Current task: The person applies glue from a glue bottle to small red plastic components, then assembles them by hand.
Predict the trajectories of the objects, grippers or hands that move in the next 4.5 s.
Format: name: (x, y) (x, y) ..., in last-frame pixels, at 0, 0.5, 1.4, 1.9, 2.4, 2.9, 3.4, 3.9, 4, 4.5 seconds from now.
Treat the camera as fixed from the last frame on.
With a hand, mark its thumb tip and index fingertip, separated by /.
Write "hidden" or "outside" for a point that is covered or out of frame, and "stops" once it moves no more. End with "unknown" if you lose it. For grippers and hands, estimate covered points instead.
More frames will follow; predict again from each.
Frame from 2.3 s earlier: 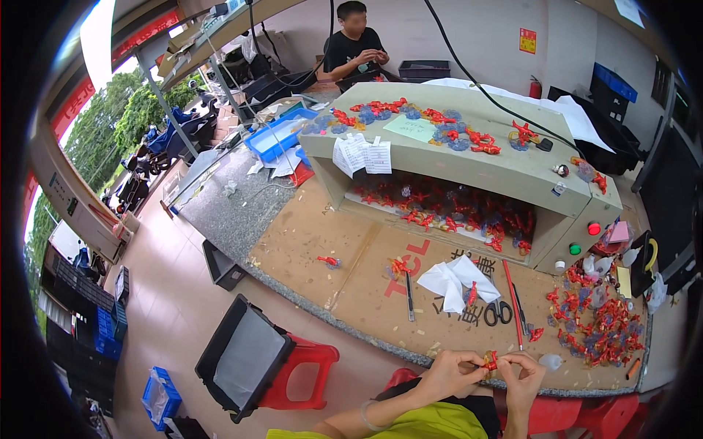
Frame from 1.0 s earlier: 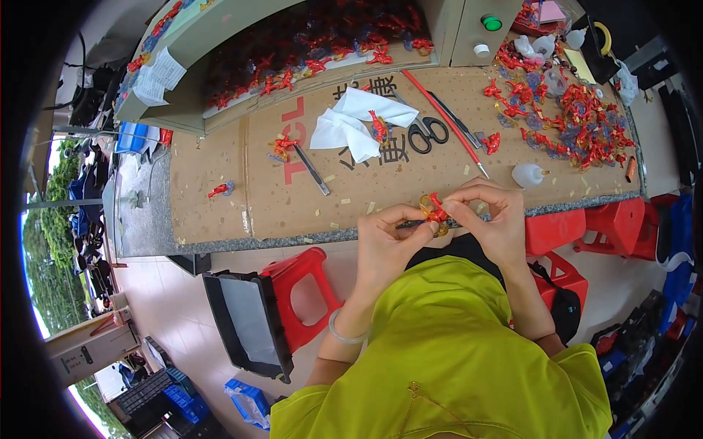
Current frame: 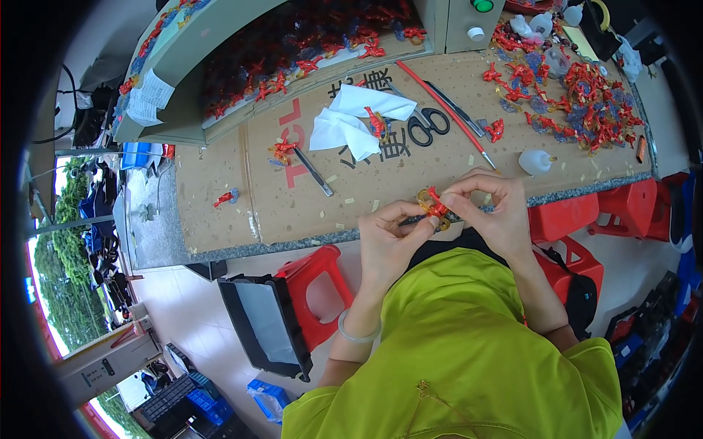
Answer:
red and amber plastic figurine with blue base: (434, 206) (432, 206) (436, 210) (438, 205) (433, 201) (425, 204) stops
left hand: (431, 220)/(430, 210) (429, 219)/(428, 208) (417, 211)/(440, 208) (414, 198)/(456, 217) (444, 214)/(435, 189) (430, 213)/(427, 199) (420, 218)/(418, 204) (426, 218)/(423, 202) stops
right hand: (451, 200)/(451, 196) (451, 203)/(450, 194) (451, 193)/(440, 181) stops

